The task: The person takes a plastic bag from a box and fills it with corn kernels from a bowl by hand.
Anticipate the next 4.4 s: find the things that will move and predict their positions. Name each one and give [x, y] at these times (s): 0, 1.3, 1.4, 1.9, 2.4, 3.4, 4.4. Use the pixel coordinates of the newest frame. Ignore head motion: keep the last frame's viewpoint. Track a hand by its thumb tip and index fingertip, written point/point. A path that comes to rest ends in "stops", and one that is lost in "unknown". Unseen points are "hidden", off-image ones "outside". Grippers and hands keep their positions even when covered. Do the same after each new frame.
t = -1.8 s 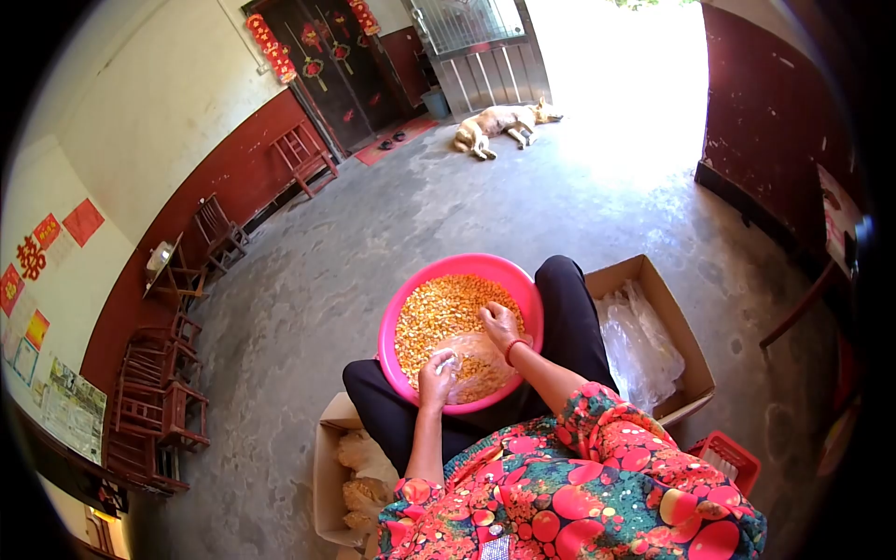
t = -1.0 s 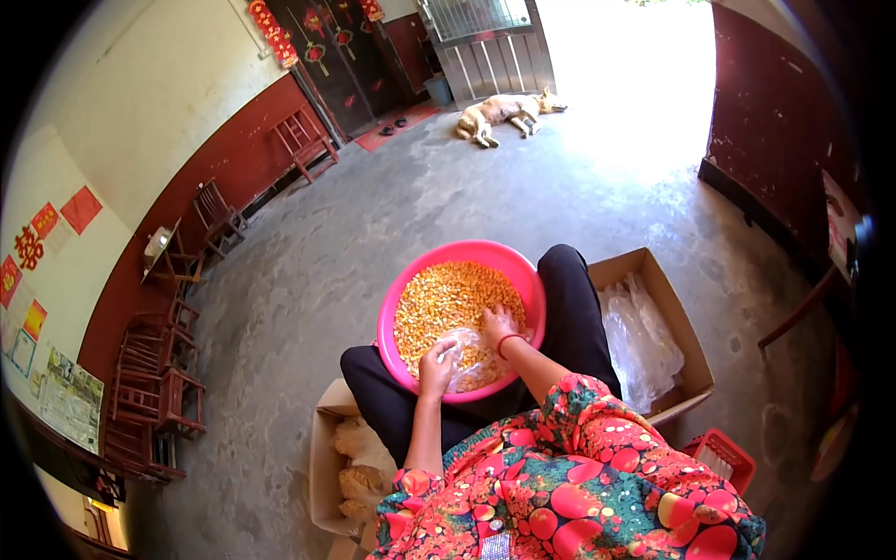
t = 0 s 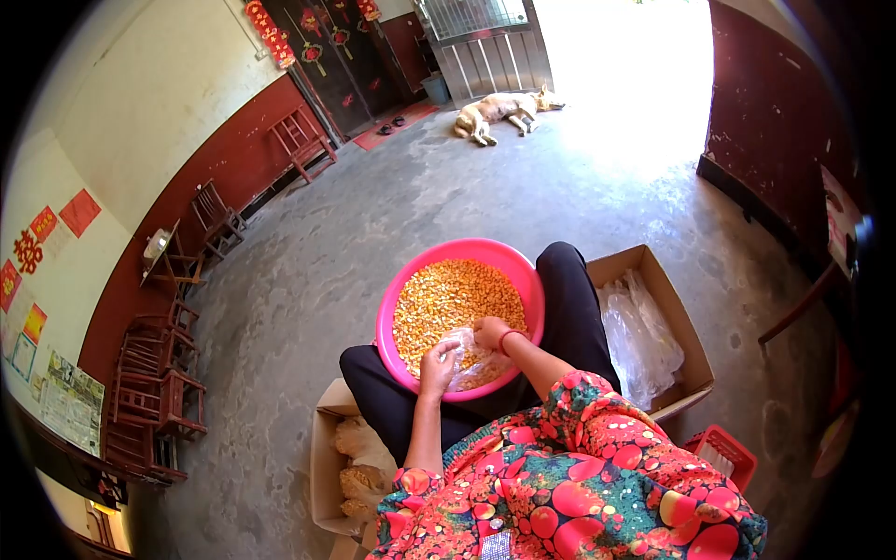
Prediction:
left hand: [454, 352]/[458, 345] [449, 352]/[452, 342] [446, 353]/[450, 342] [443, 349]/[444, 335] [437, 349]/[435, 330] [452, 353]/[456, 344] [452, 350]/[454, 340]
right hand: [475, 335]/[474, 333] [460, 314]/[446, 321] [457, 323]/[443, 330] [466, 322]/[469, 310] [463, 332]/[465, 329] [505, 342]/[502, 339] [489, 275]/[482, 280]

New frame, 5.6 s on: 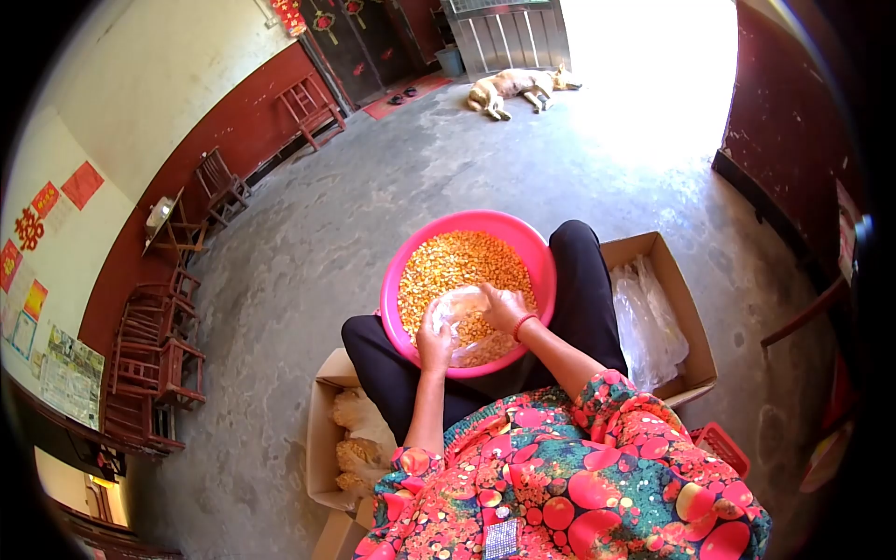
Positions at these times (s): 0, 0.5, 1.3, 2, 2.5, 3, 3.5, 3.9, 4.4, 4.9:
clear plastic bag: [470, 325] [479, 322] [463, 318] [460, 320] [471, 327] [480, 320] [478, 346] [464, 316] [481, 307] [491, 303]
left hand: [444, 323]/[436, 301] [453, 322]/[453, 313] [416, 325]/[407, 308] [384, 328]/[377, 311] [451, 310]/[425, 268] [497, 332]/[474, 285] [487, 325]/[489, 307] [464, 312]/[470, 305] [488, 319]/[470, 293] [505, 347]/[486, 302]
right hand: [487, 304]/[484, 288] [485, 287]/[490, 282] [498, 289]/[496, 269] [505, 255]/[487, 240] [463, 318]/[454, 300] [473, 276]/[457, 268] [450, 321]/[449, 313] [485, 332]/[482, 301] [473, 321]/[469, 309] [475, 315]/[469, 307]

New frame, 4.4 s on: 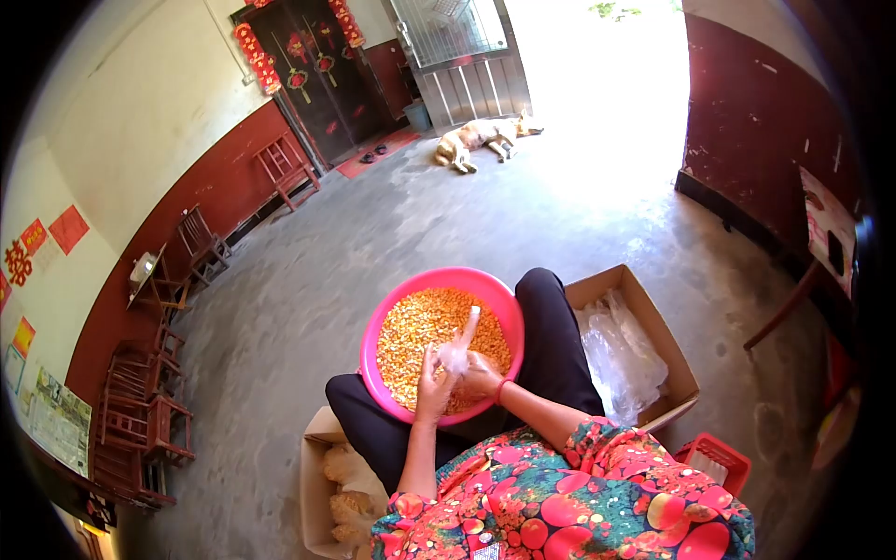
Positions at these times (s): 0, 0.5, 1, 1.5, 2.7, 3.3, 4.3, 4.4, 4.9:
clear plastic bag: [455, 358] [464, 354] [450, 367] [435, 370] [445, 369] [453, 355] [426, 392] [427, 390] [435, 377]
left hand: [462, 370]/[443, 347] [480, 393]/[459, 353] [468, 390]/[464, 367] [442, 366]/[452, 368] [454, 370]/[450, 355] [469, 385]/[457, 357] [475, 394]/[467, 370] stops
right hand: [449, 372]/[444, 362] [450, 367]/[443, 360] [419, 373]/[415, 378] [446, 388]/[443, 352] [438, 397]/[430, 383] [448, 371]/[444, 365] [440, 394]/[419, 379] [440, 393]/[418, 376] [431, 384]/[416, 367]

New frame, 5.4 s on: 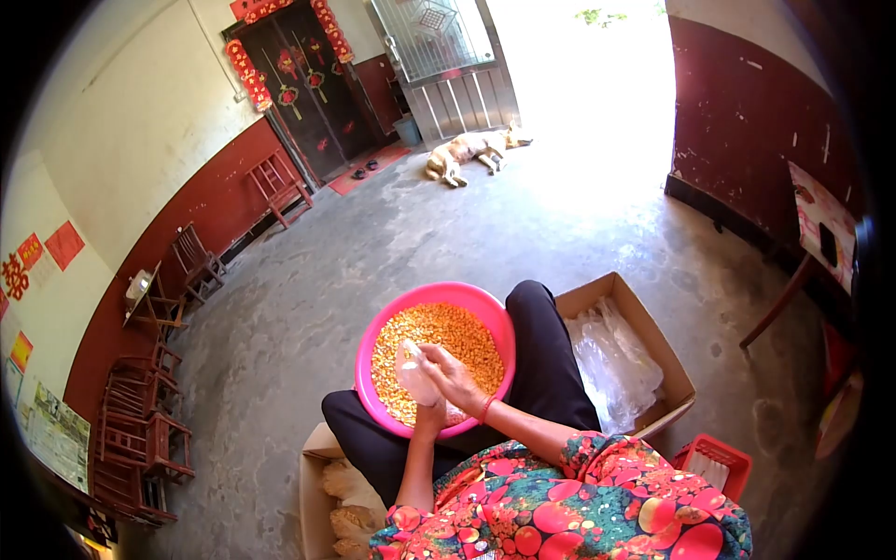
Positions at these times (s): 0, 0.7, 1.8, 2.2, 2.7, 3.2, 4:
clear plastic bag: [420, 381] [414, 401] [418, 403] [417, 404] [413, 405] [421, 396] [416, 398]
left hand: [449, 389]/[444, 377] [387, 387]/[404, 392] [396, 385]/[413, 390] [384, 388]/[402, 395] [378, 391]/[395, 398] [414, 380]/[417, 380] [395, 385]/[409, 388]
right hand: [425, 365]/[422, 352] [447, 365]/[443, 374] [444, 373]/[441, 385] [443, 369]/[434, 387] [434, 374]/[421, 387] [443, 364]/[429, 380] [447, 366]/[440, 379]

